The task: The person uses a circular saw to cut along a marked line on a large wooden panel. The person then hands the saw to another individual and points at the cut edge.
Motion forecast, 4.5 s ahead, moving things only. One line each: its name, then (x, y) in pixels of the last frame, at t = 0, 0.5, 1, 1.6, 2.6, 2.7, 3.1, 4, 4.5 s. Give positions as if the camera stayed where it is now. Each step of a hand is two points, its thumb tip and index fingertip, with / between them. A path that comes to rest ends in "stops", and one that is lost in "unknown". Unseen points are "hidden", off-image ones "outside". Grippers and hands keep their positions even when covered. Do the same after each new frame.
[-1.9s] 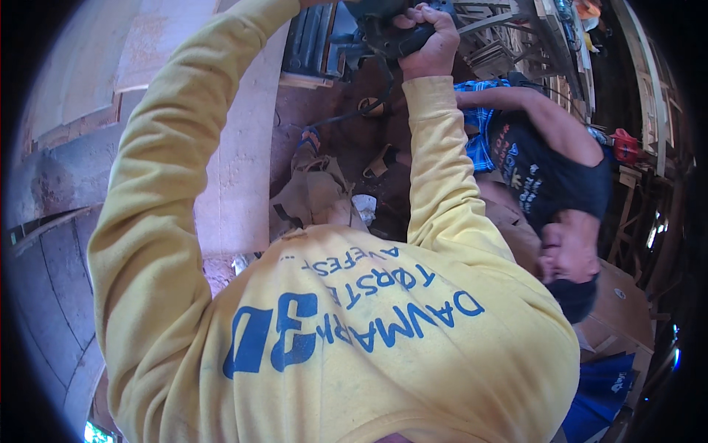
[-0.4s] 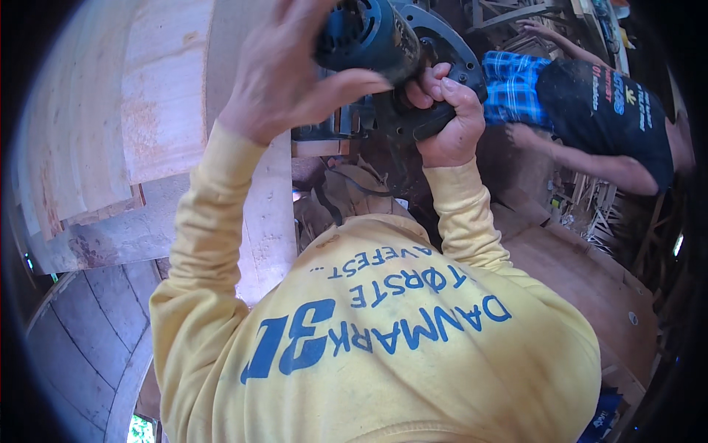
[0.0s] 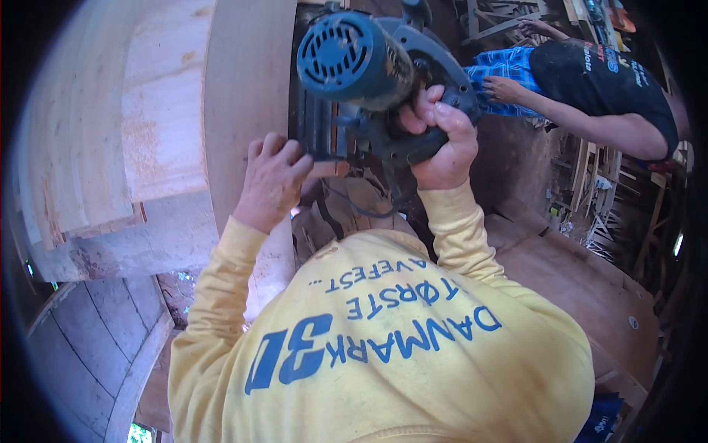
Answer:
blue circular saw: (376, 89) (380, 83) (380, 70) (379, 44) (381, 16) (381, 16) (375, 15) (375, 4) outside
left hand: (302, 169)/(305, 163) (301, 168)/(304, 158) (299, 157)/(304, 146) (298, 136)/(303, 127) (300, 104)/(303, 100) (300, 103)/(303, 99) (306, 100)/(308, 100) (296, 85)/(304, 79) (296, 71)/(304, 62)
right hand: (447, 111)/(435, 94) (446, 105)/(436, 86) (445, 87)/(436, 71) (443, 60)/(434, 47) (440, 29)/(433, 20) (441, 28)/(434, 19) (440, 21)/(431, 13) (435, 4)/outside outside

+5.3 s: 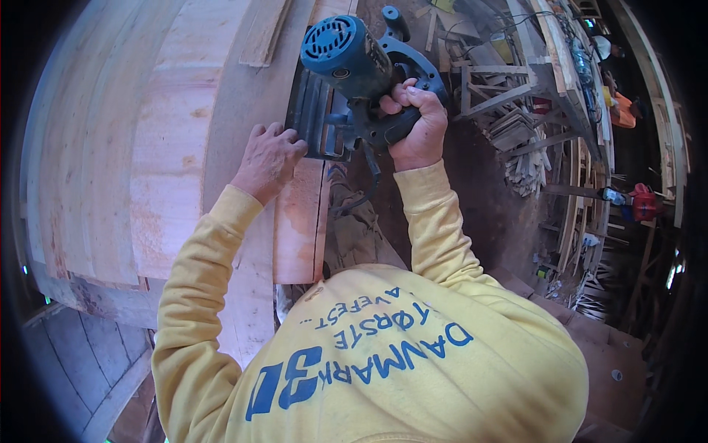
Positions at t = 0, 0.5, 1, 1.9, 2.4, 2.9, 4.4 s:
blue circular saw: (363, 86) (363, 78) (365, 67) (367, 47) (368, 53) (355, 71) (370, 32)
left hand: (289, 159)/(296, 151) (288, 155)/(297, 144) (289, 141)/(297, 133) (295, 109)/(299, 107) (295, 106)/(304, 99) (321, 222)/(324, 197) (295, 94)/(304, 89)
right hand: (415, 88)/(412, 80) (414, 79)/(412, 72) (416, 67)/(413, 62) (417, 39)/(415, 37) (416, 31)/(418, 39) (415, 29)/(419, 34) (420, 24)/(417, 22)

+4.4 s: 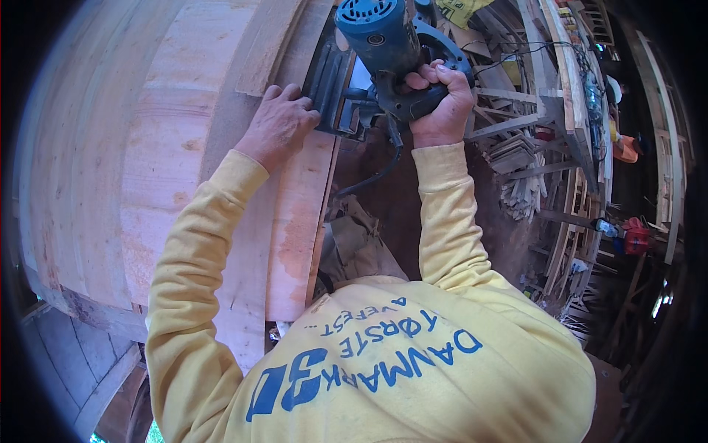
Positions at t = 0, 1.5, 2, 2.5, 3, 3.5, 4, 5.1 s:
blue circular saw: (386, 66) (388, 40) (390, 33) (391, 26) (393, 17) (395, 17) (396, 4) outside
left hand: (297, 125)/(307, 121) (306, 95)/(315, 94) (309, 87)/(316, 87) (311, 78)/(317, 79) (313, 67)/(319, 67) (316, 58)/(322, 57) (320, 49)/(321, 49) (326, 32)/(329, 34)
right hand: (444, 66)/(440, 61) (446, 40)/(442, 40) (445, 35)/(441, 32) (443, 27)/(439, 24) (444, 17)/(441, 16) unknown

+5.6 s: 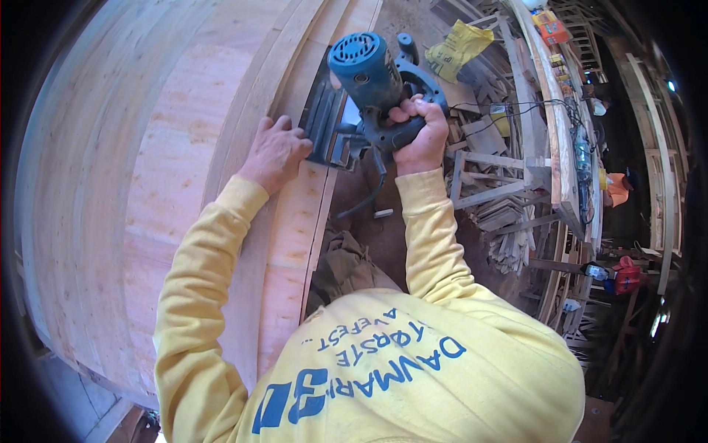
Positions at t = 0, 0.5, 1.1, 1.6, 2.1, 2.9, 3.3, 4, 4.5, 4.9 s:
blue circular saw: (371, 100) (373, 93) (378, 80) (382, 65) (382, 59) (384, 53) (385, 46) (387, 38) (389, 29) (391, 21)
left hand: (298, 152)/(298, 154) (300, 142)/(302, 142) (306, 126)/(307, 127) (309, 108)/(314, 109) (311, 104)/(311, 104) (315, 99)/(316, 97) (317, 90)/(319, 88) (319, 80)/(323, 80) (323, 71)/(326, 71) (328, 60)/(329, 61)
right hand: (420, 99)/(418, 97) (424, 88)/(422, 87) (426, 74)/(424, 73) (428, 60)/(425, 59) (428, 54)/(425, 56) (429, 47)/(428, 50) (431, 40)/(428, 43) (429, 34)/(428, 36) (430, 26)/(428, 28) (430, 19)/(429, 21)

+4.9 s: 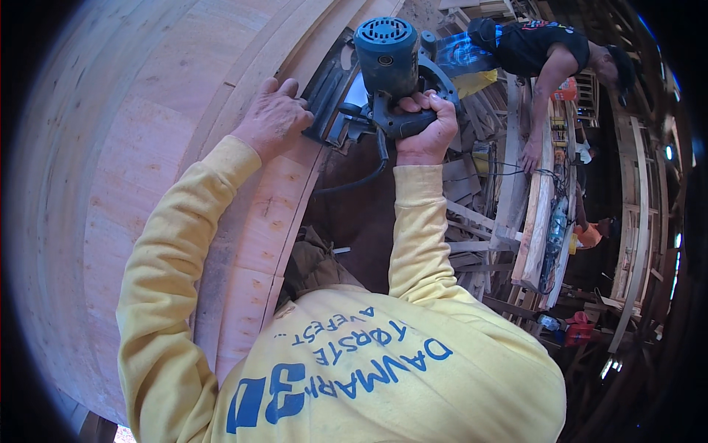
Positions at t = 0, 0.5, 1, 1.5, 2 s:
blue circular saw: (383, 85) (388, 75) (390, 67) (396, 55) (401, 45)
left hand: (293, 124)/(294, 125) (299, 109)/(299, 111) (305, 102)/(306, 102) (311, 90)/(313, 90) (317, 78)/(319, 77)
right hand: (436, 93)/(433, 94) (438, 80)/(434, 82) (440, 72)/(437, 75) (443, 62)/(440, 66) (446, 52)/(443, 55)

